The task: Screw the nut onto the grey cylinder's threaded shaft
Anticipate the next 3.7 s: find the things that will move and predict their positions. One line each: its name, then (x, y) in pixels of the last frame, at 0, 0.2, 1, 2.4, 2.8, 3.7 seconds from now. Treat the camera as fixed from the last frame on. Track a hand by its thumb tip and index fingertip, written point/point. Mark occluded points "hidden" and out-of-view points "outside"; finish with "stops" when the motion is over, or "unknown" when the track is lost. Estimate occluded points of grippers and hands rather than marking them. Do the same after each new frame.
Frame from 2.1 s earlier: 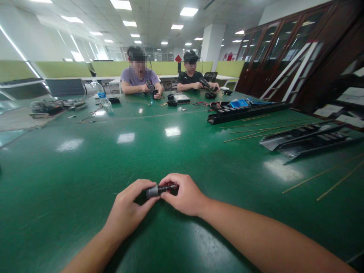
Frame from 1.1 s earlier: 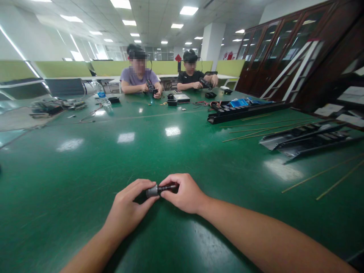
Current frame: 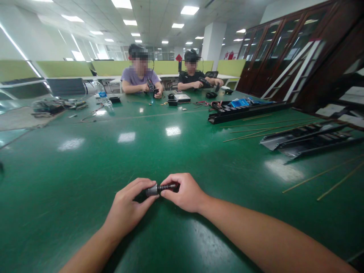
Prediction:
grey cylinder with threaded shaft and nut: (154, 190) (154, 190) (152, 188) (149, 186) (148, 186) (147, 185)
left hand: (155, 195)/(156, 185) (155, 195)/(155, 185) (153, 194)/(154, 183) (150, 193)/(149, 182) (148, 193)/(148, 181) (147, 192)/(146, 181)
right hand: (163, 193)/(160, 190) (163, 192)/(160, 190) (162, 190)/(160, 189) (161, 186)/(161, 186) stops

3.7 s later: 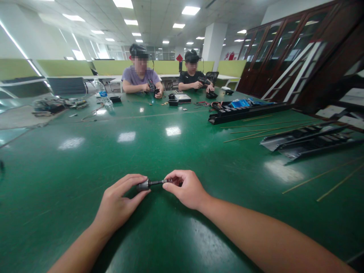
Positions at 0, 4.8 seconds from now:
right hand: (163, 186)/(164, 184) (159, 216)/(153, 208)

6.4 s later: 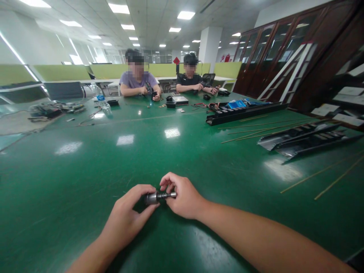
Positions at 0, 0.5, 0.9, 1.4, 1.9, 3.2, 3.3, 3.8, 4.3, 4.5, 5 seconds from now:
grey cylinder with threaded shaft and nut: (155, 197) (153, 194) (153, 193) (154, 195) (153, 195) (150, 193) (150, 193) (149, 192) (148, 191) stops
left hand: (154, 204)/(154, 191) (152, 200)/(152, 189) (152, 199)/(152, 189) (154, 200)/(154, 190) (153, 201)/(154, 190) (150, 200)/(151, 188) (150, 200)/(151, 188) (149, 200)/(150, 187) (148, 199)/(149, 187) (148, 198)/(149, 186) (147, 197)/(147, 185)
right hand: (170, 198)/(161, 188) (164, 200)/(159, 190) (162, 200)/(156, 190) (161, 199)/(156, 193) (160, 198)/(156, 194) (159, 196)/(158, 193) (159, 196)/(158, 194) (159, 196)/(159, 192) (159, 193)/(161, 190) (160, 192)/(161, 190) (161, 190)/(162, 188)

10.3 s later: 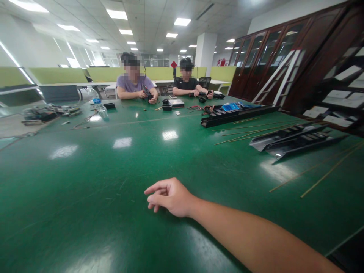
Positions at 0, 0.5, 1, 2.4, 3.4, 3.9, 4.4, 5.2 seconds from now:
grey cylinder with threaded shaft and nut: hidden hidden (119, 201) (146, 197) (146, 199) (145, 199) stops
right hand: (145, 203)/(144, 196) (151, 196)/(147, 185) (160, 195)/(152, 187) (156, 203)/(152, 194) (153, 202)/(151, 198) stops

